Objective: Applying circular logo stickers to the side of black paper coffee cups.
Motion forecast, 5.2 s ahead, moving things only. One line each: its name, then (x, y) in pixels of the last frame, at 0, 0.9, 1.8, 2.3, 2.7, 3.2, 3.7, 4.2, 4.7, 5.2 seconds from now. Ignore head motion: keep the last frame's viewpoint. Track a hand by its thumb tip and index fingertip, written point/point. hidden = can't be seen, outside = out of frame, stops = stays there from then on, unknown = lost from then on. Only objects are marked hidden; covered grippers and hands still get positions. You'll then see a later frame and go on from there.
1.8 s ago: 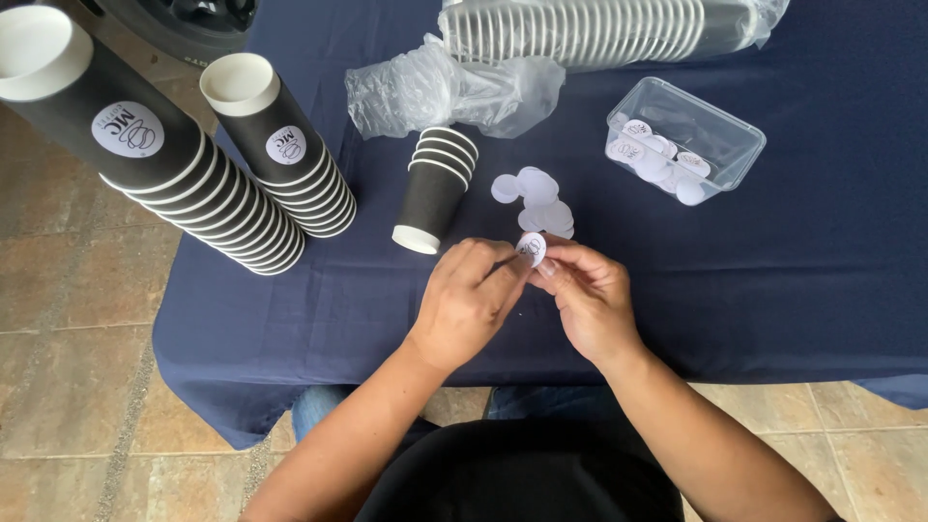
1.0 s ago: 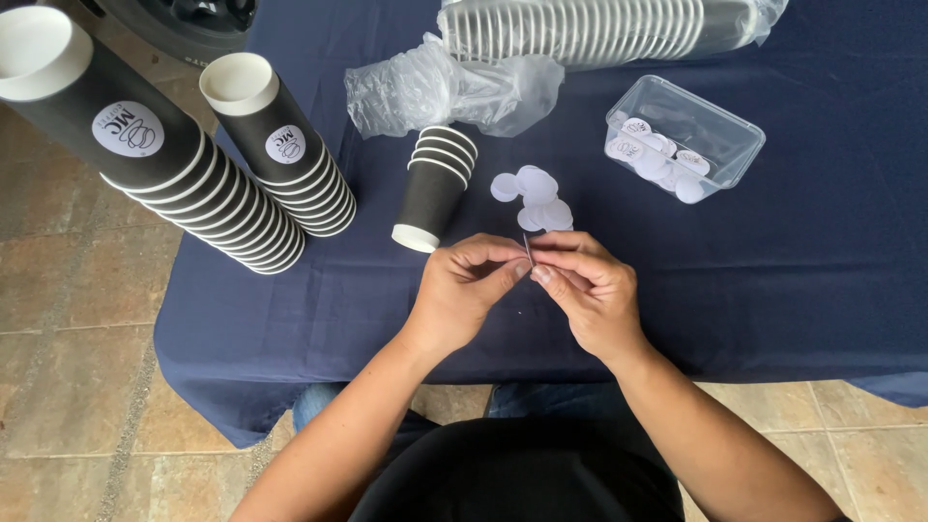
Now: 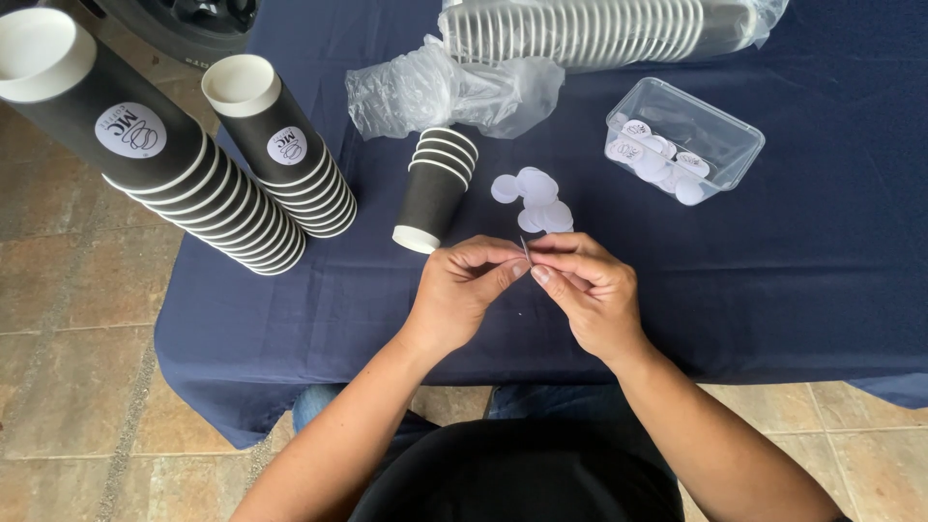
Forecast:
round white logo sticker: (526, 251) (525, 251) (525, 251) (526, 251) (525, 253) (524, 261) (513, 258) (513, 253) (502, 249) (501, 239)
round white sticker backing: hidden hidden hidden hidden hidden hidden hidden (533, 237) (533, 215) hidden
left hand: (528, 263)/(529, 255) (528, 263)/(530, 256) (529, 265)/(530, 256) (527, 265)/(530, 254) (522, 267)/(528, 258) (519, 271)/(521, 266) (507, 268)/(511, 266) (492, 269)/(497, 266) (484, 266)/(489, 265) (488, 254)/(493, 252)
right hand: (533, 271)/(531, 258) (532, 269)/(530, 256) (531, 270)/(529, 256) (530, 269)/(528, 257) (527, 268)/(528, 254) (532, 264)/(528, 258) (517, 269)/(512, 255) (537, 244)/(531, 241) (550, 214)/(541, 212) (511, 256)/(507, 245)

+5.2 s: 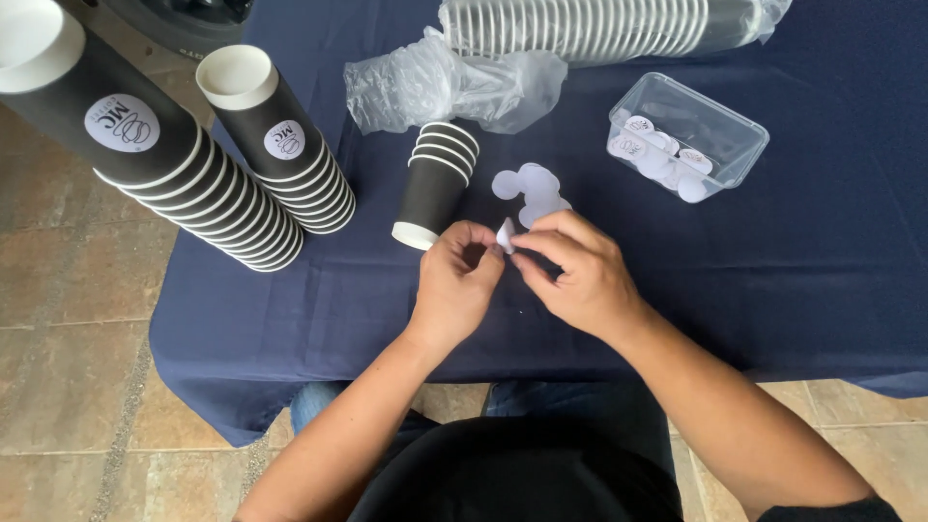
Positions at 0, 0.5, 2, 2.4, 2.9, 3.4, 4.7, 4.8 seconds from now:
round white logo sticker: (506, 235) (534, 226) (528, 249) (518, 250) (518, 248) (519, 249) (503, 255) (502, 257)
black paper cup: (428, 203) (444, 191) (502, 245) (502, 248) stops
short stack of black paper cups: (442, 155) (449, 156) (500, 190) (501, 192) (503, 192) (504, 193) (515, 197) (514, 197)
left hand: (493, 250)/(497, 249) (470, 205)/(435, 174) (499, 221)/(501, 200) (484, 221)/(494, 194) (512, 228)/(497, 195) (527, 233)/(499, 198) (529, 257)/(504, 219) (531, 268)/(505, 221)
right hand: (516, 252)/(512, 242) (553, 232)/(542, 234) (540, 252)/(532, 254) (531, 254)/(525, 254) (530, 254)/(526, 254) (528, 256)/(526, 253) (522, 259)/(536, 219) (523, 259)/(535, 221)

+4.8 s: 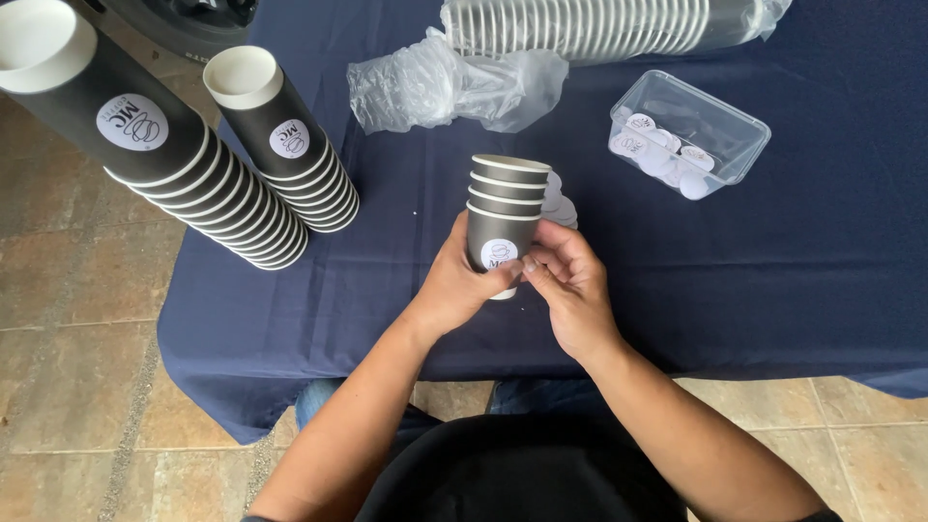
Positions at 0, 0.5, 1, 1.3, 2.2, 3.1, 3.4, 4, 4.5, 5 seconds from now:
round white logo sticker: (499, 255) (485, 254) (522, 249) (525, 271) hidden hidden hidden (279, 125) stops
round white logo sticker: hidden hidden hidden hidden hidden hidden (636, 128) (606, 143) (544, 226) (544, 247)
black paper cup: (500, 251) (491, 255) (507, 255) (510, 259) hidden hidden (257, 101) stops
short stack of black paper cups: (506, 196) (492, 197) (508, 196) (538, 208) (507, 222) (419, 213) stops
left hand: (528, 266)/(502, 219) (504, 230)/(496, 229) (515, 238)/(496, 199) (538, 278)/(496, 227) (301, 27)/(259, 17) (317, 66)/(243, 58) (385, 103)/(314, 40) (533, 203)/(539, 199) (544, 228)/(552, 224) (544, 255)/(547, 247)
right hand: (521, 257)/(532, 219) (510, 260)/(525, 220) (499, 266)/(521, 209) (538, 214)/(535, 203) (509, 198)/(512, 185) (637, 130)/(641, 125) (634, 141)/(642, 136) (625, 146)/(618, 142) (548, 238)/(548, 230) (555, 263)/(551, 257)

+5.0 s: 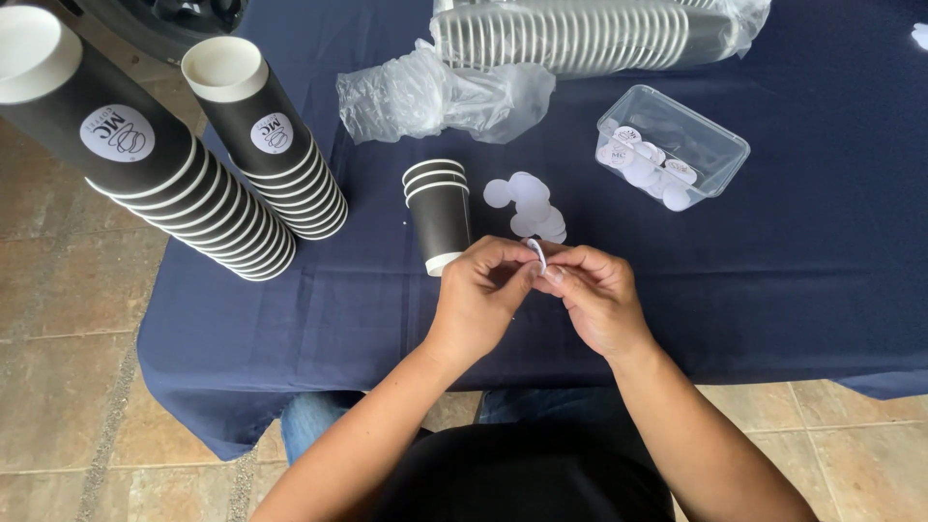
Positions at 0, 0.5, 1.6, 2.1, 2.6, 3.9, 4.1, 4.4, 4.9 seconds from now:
right hand: (547, 270)/(543, 265) (532, 277)/(533, 264) (530, 276)/(532, 266) (524, 277)/(526, 266) (523, 277)/(525, 268) (535, 277)/(534, 271) stops

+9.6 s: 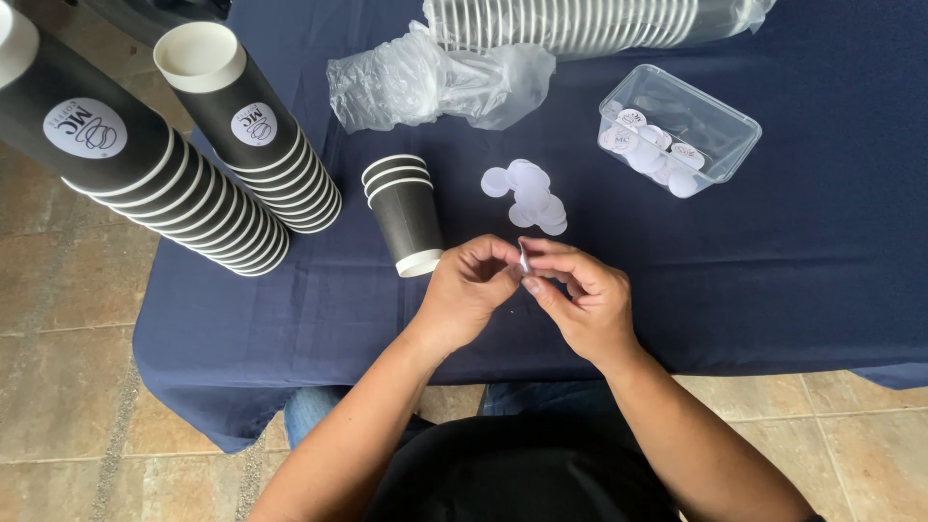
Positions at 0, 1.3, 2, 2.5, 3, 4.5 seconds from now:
round white logo sticker: (523, 260) (550, 232) (549, 236) (566, 239) (510, 253) (502, 249)
short stack of black paper cups: (405, 215) (403, 204) (437, 202) (489, 219) (490, 226) (490, 227)
left hand: (527, 272)/(530, 266) (455, 235)/(388, 194) (458, 237)/(401, 203) (476, 221)/(493, 217) (468, 227)/(498, 214) (503, 245)/(500, 220)
right hand: (519, 277)/(523, 262) (560, 240)/(560, 235) (561, 250)/(559, 237) (573, 249)/(567, 235) (528, 258)/(522, 256) (515, 256)/(512, 261)

